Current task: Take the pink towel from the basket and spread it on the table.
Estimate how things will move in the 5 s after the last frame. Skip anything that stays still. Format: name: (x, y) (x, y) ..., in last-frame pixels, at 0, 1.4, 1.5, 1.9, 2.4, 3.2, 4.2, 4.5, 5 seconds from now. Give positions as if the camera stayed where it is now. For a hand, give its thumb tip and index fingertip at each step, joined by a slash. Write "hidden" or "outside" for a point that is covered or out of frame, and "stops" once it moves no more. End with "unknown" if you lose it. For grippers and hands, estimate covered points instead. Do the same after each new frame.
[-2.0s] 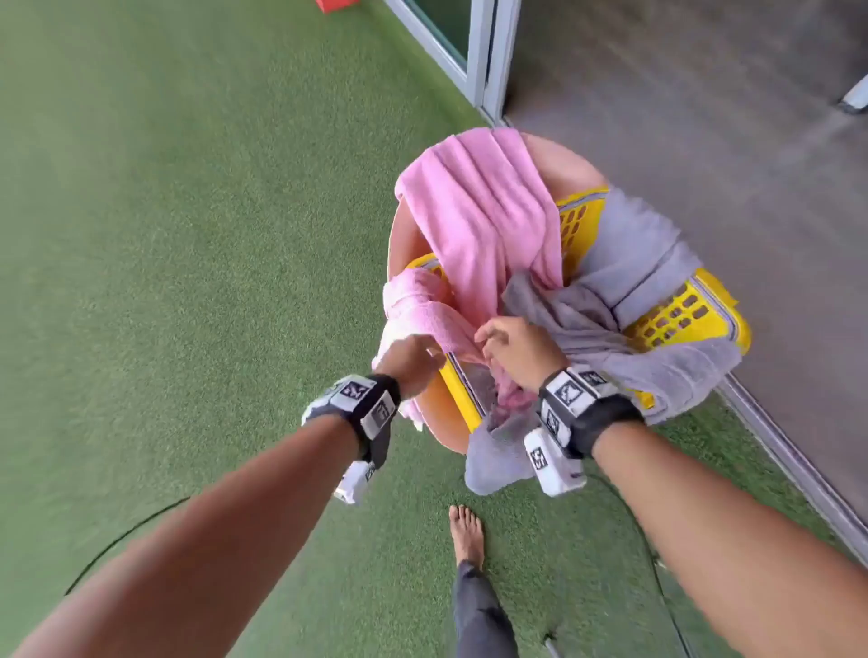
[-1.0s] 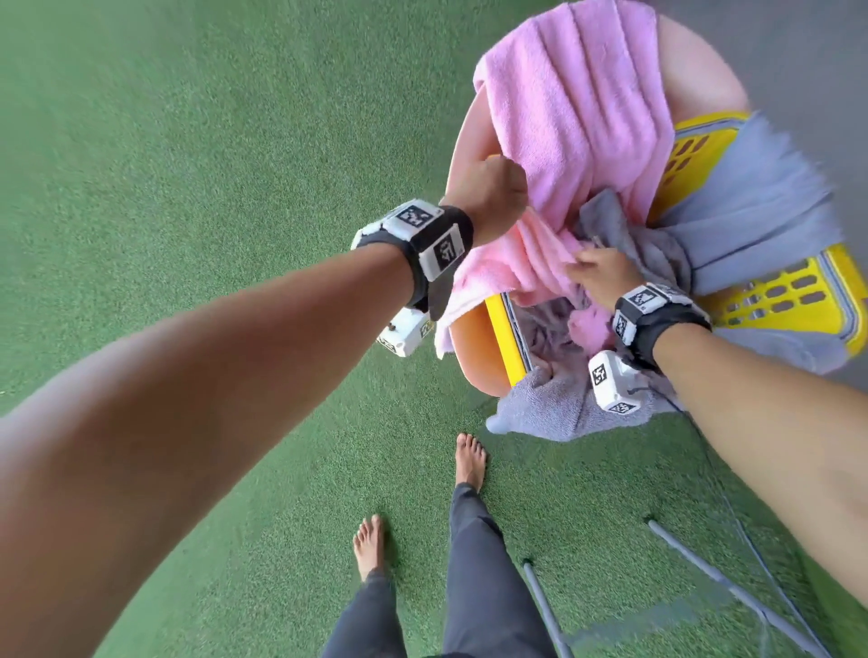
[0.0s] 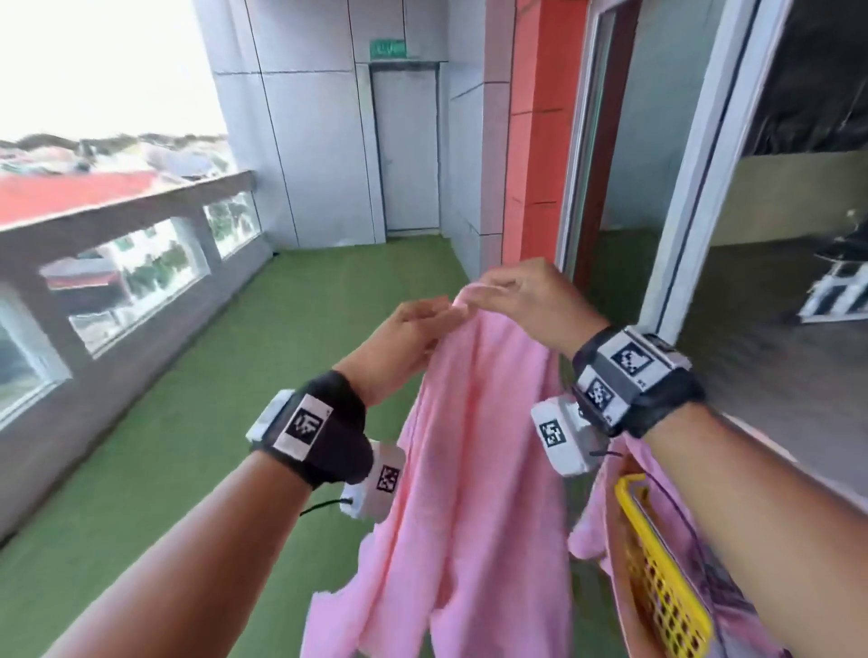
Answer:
pink towel: (475, 488) (489, 576) (465, 608) (463, 609) (456, 638) (457, 618) (473, 579) (467, 590) (497, 582)
left hand: (471, 312)/(472, 330) (471, 450)/(464, 483) (470, 439)/(453, 471) (469, 438)/(436, 475) (489, 459)/(456, 490) (470, 429)/(445, 465) (466, 453)/(428, 482) (472, 456)/(449, 487) (483, 449)/(462, 467)
right hand: (459, 294)/(461, 302) (544, 402)/(551, 424) (490, 456)/(485, 478) (488, 454)/(477, 468) (460, 495)/(450, 510) (463, 484)/(462, 498) (522, 425)/(514, 441) (501, 447)/(488, 458) (520, 434)/(501, 441)

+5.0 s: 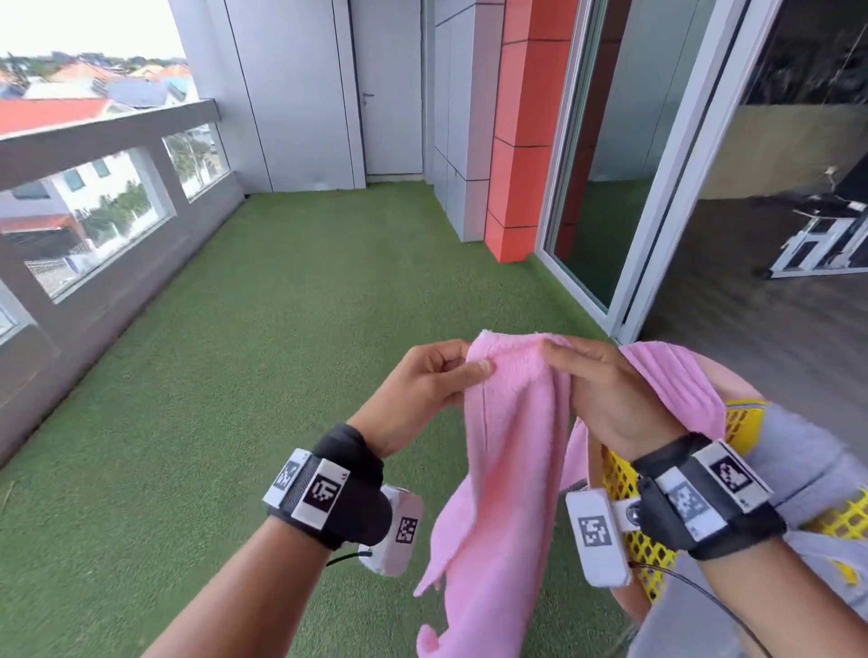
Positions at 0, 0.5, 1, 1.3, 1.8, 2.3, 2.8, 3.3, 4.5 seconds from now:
pink towel: (509, 488) (490, 512) (521, 509) (569, 572) outside outside outside outside hidden
left hand: (499, 363)/(473, 385) (513, 376)/(503, 401) (538, 406)/(503, 443) (600, 442)/(560, 472) outside outside outside unknown
right hand: (538, 347)/(516, 356) (537, 321)/(532, 326) (570, 370)/(559, 388) (588, 483)/(612, 516) outside outside outside unknown

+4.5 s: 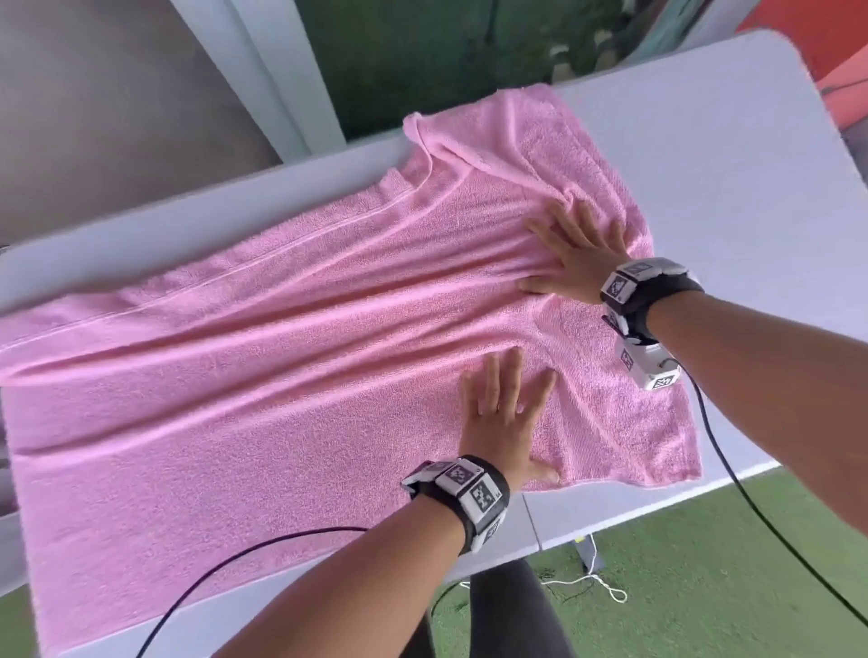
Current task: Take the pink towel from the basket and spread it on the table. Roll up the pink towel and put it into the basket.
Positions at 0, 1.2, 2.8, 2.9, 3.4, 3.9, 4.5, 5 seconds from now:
pink towel: (339, 373) (437, 339) (392, 391) (392, 386) (393, 434) (367, 444) stops
left hand: (559, 479)/(547, 368) (474, 507)/(481, 485) outside/(81, 604) (46, 652)/(82, 600) outside unknown
right hand: (518, 283)/(525, 220) (744, 433)/(729, 405) (380, 579)/(371, 558) (377, 572)/(372, 566) (367, 652)/(363, 642) unknown

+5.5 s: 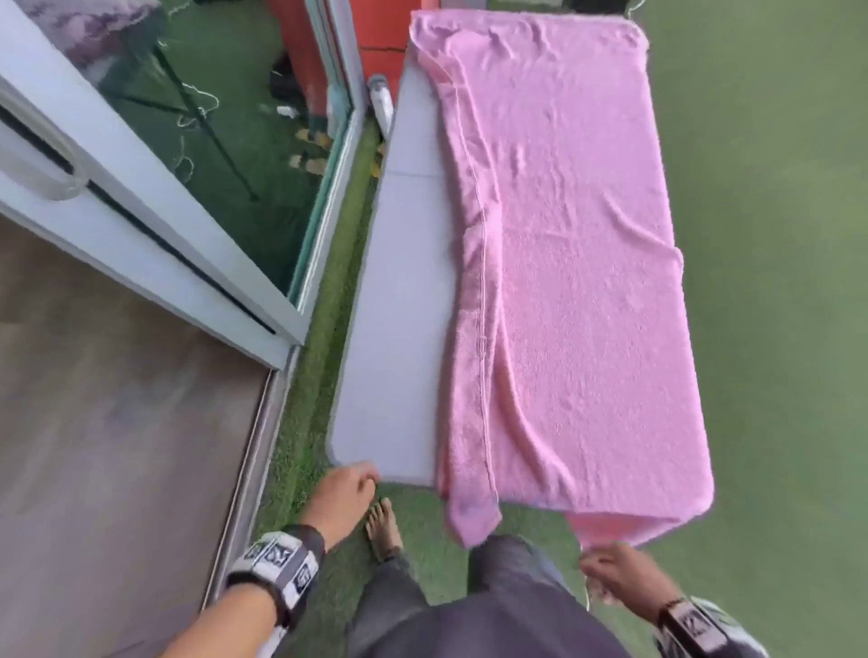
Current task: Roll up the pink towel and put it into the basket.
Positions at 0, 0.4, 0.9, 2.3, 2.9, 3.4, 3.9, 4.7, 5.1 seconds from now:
pink towel: (570, 258) (576, 290) (577, 308) (510, 270) (527, 267) (517, 223) stops
left hand: (366, 488)/(379, 491) (463, 343)/(479, 348) (470, 330)/(475, 341) (324, 353)/(334, 357) (366, 259)/(360, 263) (323, 329)/(326, 336) unknown
right hand: (577, 569)/(579, 582) (472, 430)/(486, 435) (470, 455)/(469, 450) (377, 197)/(361, 202) (396, 198)/(392, 199) (357, 233)/(349, 233) unknown

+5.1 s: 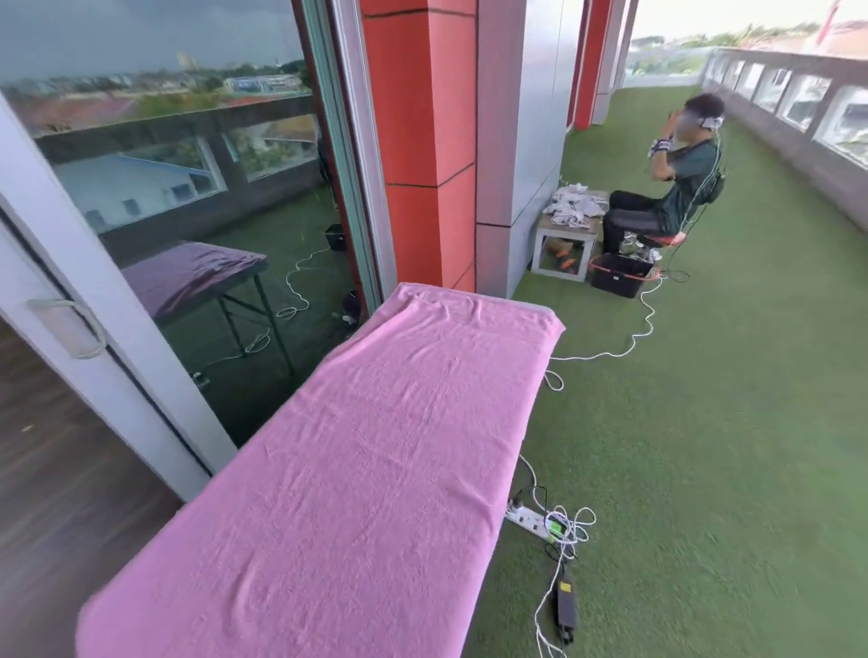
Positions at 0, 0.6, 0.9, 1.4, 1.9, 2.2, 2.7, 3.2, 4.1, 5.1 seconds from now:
pink towel: (387, 454) (387, 454) (387, 454) (387, 454) (387, 454) (387, 454) (387, 454) (387, 454) (404, 437) (402, 436)

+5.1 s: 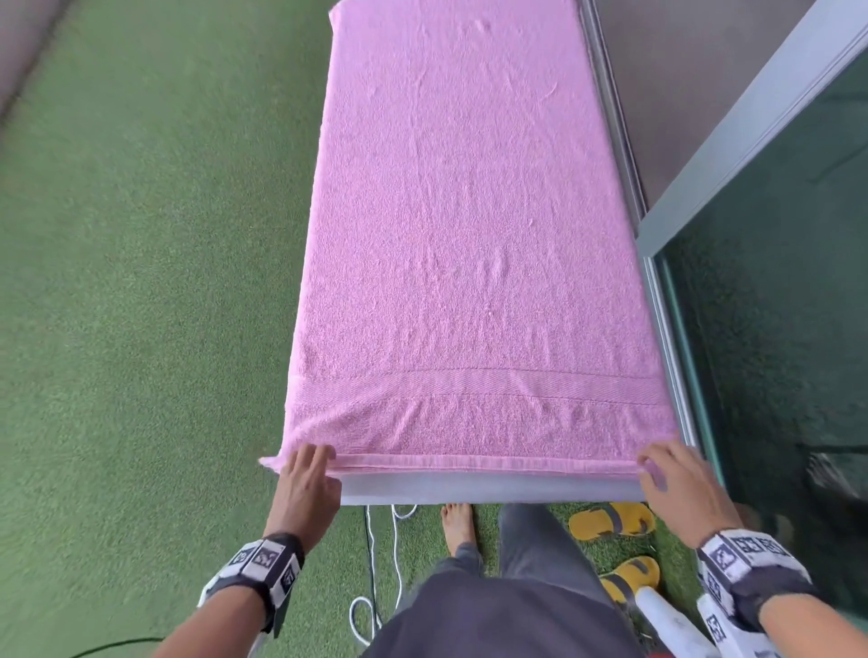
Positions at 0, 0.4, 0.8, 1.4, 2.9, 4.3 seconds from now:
left hand: (321, 485)/(331, 463) (322, 476)/(331, 461) (326, 453)/(329, 463) (324, 467)/(332, 455) (331, 435)/(335, 433) (330, 447)/(345, 442)
right hand: (649, 479)/(640, 468) (666, 477)/(649, 462) (667, 450)/(659, 473) (661, 461)/(647, 453) (648, 445)/(637, 433) (638, 442)/(622, 425)

